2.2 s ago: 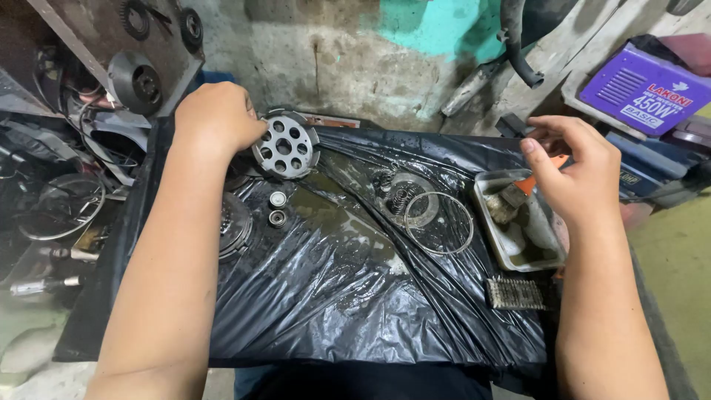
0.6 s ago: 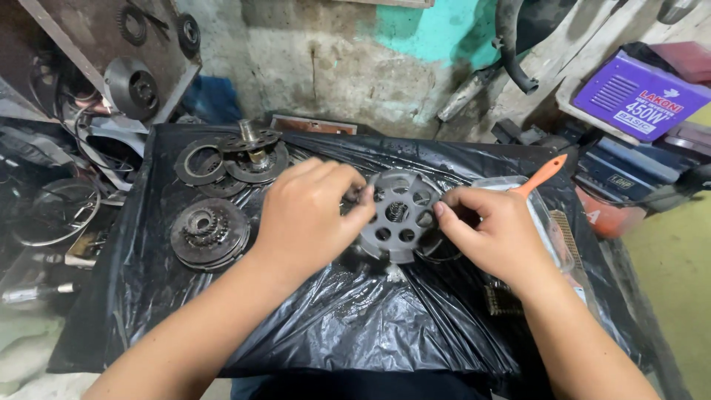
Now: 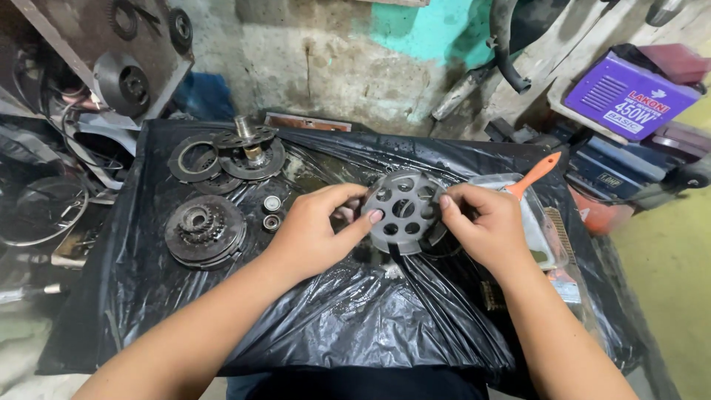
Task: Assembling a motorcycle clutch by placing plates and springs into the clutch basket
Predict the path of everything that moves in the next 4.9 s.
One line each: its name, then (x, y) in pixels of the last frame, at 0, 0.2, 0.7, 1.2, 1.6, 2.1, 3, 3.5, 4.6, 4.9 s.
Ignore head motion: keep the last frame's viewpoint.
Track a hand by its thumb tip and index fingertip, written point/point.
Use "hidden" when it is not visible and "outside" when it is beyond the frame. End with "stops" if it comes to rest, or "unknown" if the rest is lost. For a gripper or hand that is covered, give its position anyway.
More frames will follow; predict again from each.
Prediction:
perforated metal clutch basket: (403, 210) (406, 207) (410, 211) (403, 209) (383, 255) (378, 257) (363, 239) (300, 182) (251, 159) (256, 160)
left hand: (373, 217)/(370, 192) (370, 212)/(369, 191) (322, 170)/(370, 178) (323, 170)/(376, 173) (353, 195)/(408, 202) (349, 196)/(405, 205) (318, 179)/(394, 185) (233, 134)/(313, 124) (168, 118)/(259, 90) (173, 118)/(263, 93)
right hand: (444, 200)/(442, 205) (448, 196)/(445, 203) (455, 195)/(449, 201) (444, 197)/(437, 197) (416, 226)/(415, 219) (411, 227)/(411, 217) (448, 205)/(445, 196) (449, 208)/(448, 180) (302, 199)/(289, 182) (314, 191)/(301, 175)

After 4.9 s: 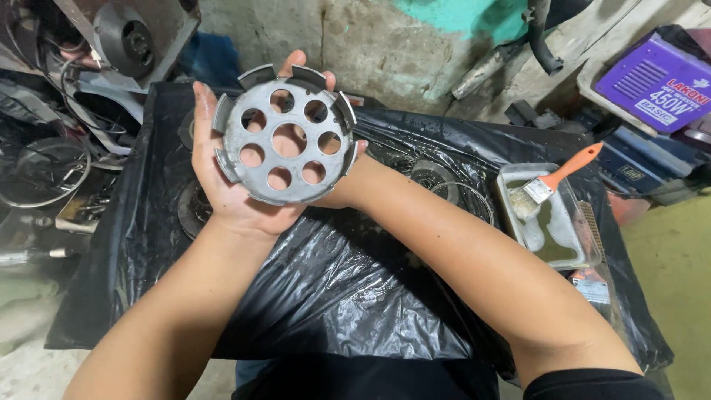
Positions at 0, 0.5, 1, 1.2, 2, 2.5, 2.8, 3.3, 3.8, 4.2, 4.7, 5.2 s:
perforated metal clutch basket: (288, 138) (296, 145) (350, 184) (375, 209) (387, 223) (387, 224) (389, 227) (386, 233) (388, 226) (380, 228) (378, 222) (380, 221)
small metal spring cup: hidden hidden (447, 124) (426, 181) (423, 194) (409, 191) (395, 203) (377, 205) (394, 196) hidden hidden hidden
left hand: (197, 83)/(299, 59) (200, 84)/(312, 64) (276, 121)/(369, 122) (313, 146)/(395, 153) (333, 161)/(404, 170) (337, 161)/(408, 173) (336, 163)/(399, 184) (338, 163)/(393, 192) (333, 162)/(398, 190) (337, 165)/(414, 175) (329, 160)/(407, 171) (330, 160)/(405, 173)
right hand: (338, 173)/(325, 154) (334, 166)/(315, 145) (447, 139)/(442, 113) (420, 202)/(410, 169) (413, 210)/(406, 177) (403, 206)/(397, 172) (388, 223)/(381, 186) (375, 218)/(376, 192) (389, 211)/(389, 183) (366, 246)/(358, 215) (388, 231)/(367, 220) (385, 238)/(356, 222)

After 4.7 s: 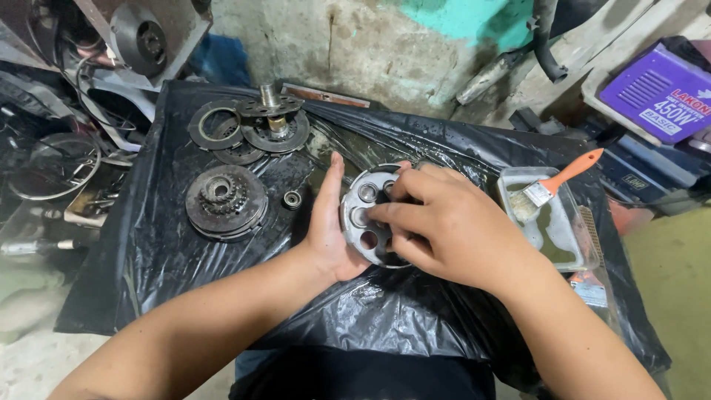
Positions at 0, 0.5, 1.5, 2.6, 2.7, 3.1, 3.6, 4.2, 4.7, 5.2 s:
perforated metal clutch basket: (380, 217) (382, 216) (387, 219) (388, 220) (389, 222) (393, 225) (385, 216) stops
small metal spring cup: hidden hidden (396, 195) (393, 191) (394, 193) (397, 197) (391, 243) (392, 247) (395, 253) (393, 246)
right hand: (389, 224)/(369, 213) (386, 231)/(359, 215) (421, 203)/(398, 178) (400, 204)/(399, 196) (400, 207)/(402, 202) (399, 207)/(406, 203) (398, 255)/(398, 251) (411, 254)/(400, 246) (403, 265)/(405, 262) (410, 231)/(409, 221)

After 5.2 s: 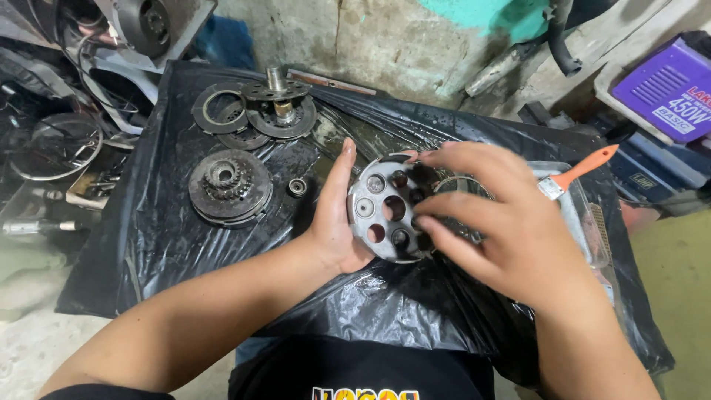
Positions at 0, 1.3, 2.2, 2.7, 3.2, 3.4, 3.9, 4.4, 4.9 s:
perforated metal clutch basket: (394, 209) (395, 261) (400, 252) (407, 226) (368, 172) (354, 152) (348, 147) (348, 151) (364, 166)
small metal spring cup: (400, 238) hidden hidden (411, 256) (381, 201) (369, 182) (364, 176) (364, 181) (377, 196)
small metal spring cup: (297, 187) hidden hidden (397, 142) (476, 159) hidden hidden hidden (434, 175)
small metal spring cup: (375, 184) hidden hidden (390, 201) (345, 155) (328, 137) (321, 132) (321, 135) (340, 148)
small metal spring cup: (364, 207) hidden (385, 232) (379, 223) (338, 179) (322, 161) (315, 156) (316, 160) (333, 172)
left hand: (346, 142)/(418, 156) (385, 204)/(405, 206) (393, 185)/(424, 194) (371, 165)/(428, 187) (312, 119)/(381, 128) (290, 106)/(363, 105) (283, 96)/(356, 96) (284, 98)/(359, 95) (310, 109)/(378, 116)
right hand: (421, 222)/(420, 212) (294, 175)/(295, 177) (295, 174)/(298, 166) (403, 156)/(396, 137) (471, 170)/(461, 161) (460, 197)/(437, 198) (383, 205)/(410, 192) (385, 198)/(414, 193) (450, 169)/(452, 188)

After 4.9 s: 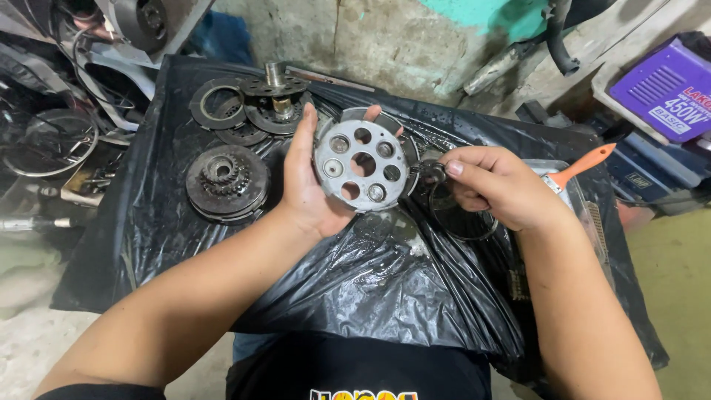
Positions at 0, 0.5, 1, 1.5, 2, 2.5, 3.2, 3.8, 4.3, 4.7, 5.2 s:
perforated metal clutch basket: (363, 162) (369, 171) (380, 184) (399, 215) (398, 214) (398, 210) (393, 205) (394, 207) stops
small metal spring cup: (375, 192) (380, 200) (387, 213) (400, 244) (399, 245) (399, 240) (395, 234) (397, 236) stops
small metal spring cup: (433, 172) (472, 190) (480, 190) (484, 181) (488, 173) (492, 164) (455, 206) (444, 196) (435, 187) (419, 203) (413, 213)
small metal spring cup: (339, 144) (347, 152) (360, 163) (385, 191) (384, 190) (382, 186) (376, 181) (378, 182) (379, 183) stops
small metal spring cup: (332, 168) (341, 175) (352, 185) (373, 212) (372, 211) (370, 206) (365, 202) (367, 203) (367, 205) stops
small metal spring cup: hidden (420, 181) (428, 176) (408, 187) (407, 189) (404, 184) (398, 179) (400, 180) stops
left hand: (309, 104)/(377, 112) (318, 113)/(383, 119) (338, 123)/(397, 133) (371, 153)/(421, 164) (371, 153)/(418, 165) (371, 144)/(426, 160) (360, 141)/(414, 155) (364, 140)/(419, 156) (360, 141)/(417, 159) (366, 142)/(420, 159) (368, 145)/(420, 163)
right hand: (449, 167)/(451, 186) (430, 193)/(427, 171) (432, 188)/(432, 163) (418, 199)/(410, 180) (419, 205)/(415, 201) (490, 178)/(475, 134) (427, 214)/(423, 210) (420, 218)/(421, 208) (446, 189)/(425, 180) (417, 214)/(410, 198) (407, 222)/(393, 201)

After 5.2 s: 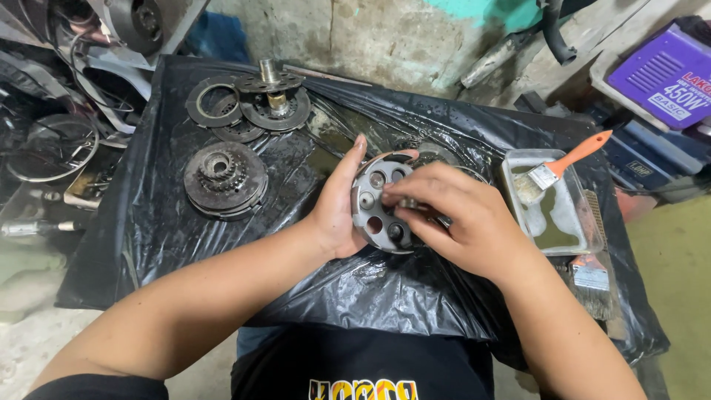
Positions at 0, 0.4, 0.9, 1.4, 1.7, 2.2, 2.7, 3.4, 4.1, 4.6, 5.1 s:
perforated metal clutch basket: (391, 203) (392, 202) (390, 199) (389, 199) (387, 196) (374, 174) (379, 180) (380, 183) (385, 190) (383, 188) (370, 170)
small metal spring cup: (396, 231) hidden hidden hidden (394, 227) (383, 203) (387, 210) (387, 213) (390, 219) (389, 217) (379, 199)
small metal spring cup: (407, 203) (379, 223) (370, 219) (371, 220) (372, 220) (359, 200) (363, 206) (364, 209) (369, 215) (368, 213) (356, 196)
small metal spring cup: (377, 179) (378, 181) (375, 177) (375, 178) (373, 174) (351, 155) (357, 160) (359, 163) (366, 169) (365, 167) (346, 152)
small metal spring cup: (367, 200) (367, 202) (364, 198) (363, 199) (362, 195) (344, 179) (349, 183) (352, 187) (358, 192) (357, 189) (340, 175)
small metal spring cup: (397, 176) (399, 178) (396, 174) (396, 175) (395, 172) (372, 148) (379, 154) (380, 157) (388, 165) (386, 163) (367, 144)
dark coil spring: hidden hidden hidden hidden hidden hidden hidden (434, 151) (411, 181) (407, 176) (395, 155)
left hand: (362, 137)/(414, 154) (359, 145)/(411, 158) (355, 140)/(410, 151) (356, 137)/(411, 148) (355, 138)/(410, 149) (324, 120)/(387, 123) (333, 123)/(395, 128) (339, 125)/(398, 132) (355, 130)/(405, 140) (348, 127)/(403, 139) (318, 118)/(381, 119)
right hand: (402, 212)/(387, 191) (378, 228)/(374, 216) (373, 228)/(368, 223) (380, 229)/(372, 217) (414, 208)/(394, 190) (464, 150)/(464, 128) (439, 171)/(441, 159) (439, 160)/(451, 152) (408, 188)/(411, 173) (416, 177)/(410, 164) (421, 180)/(429, 158)

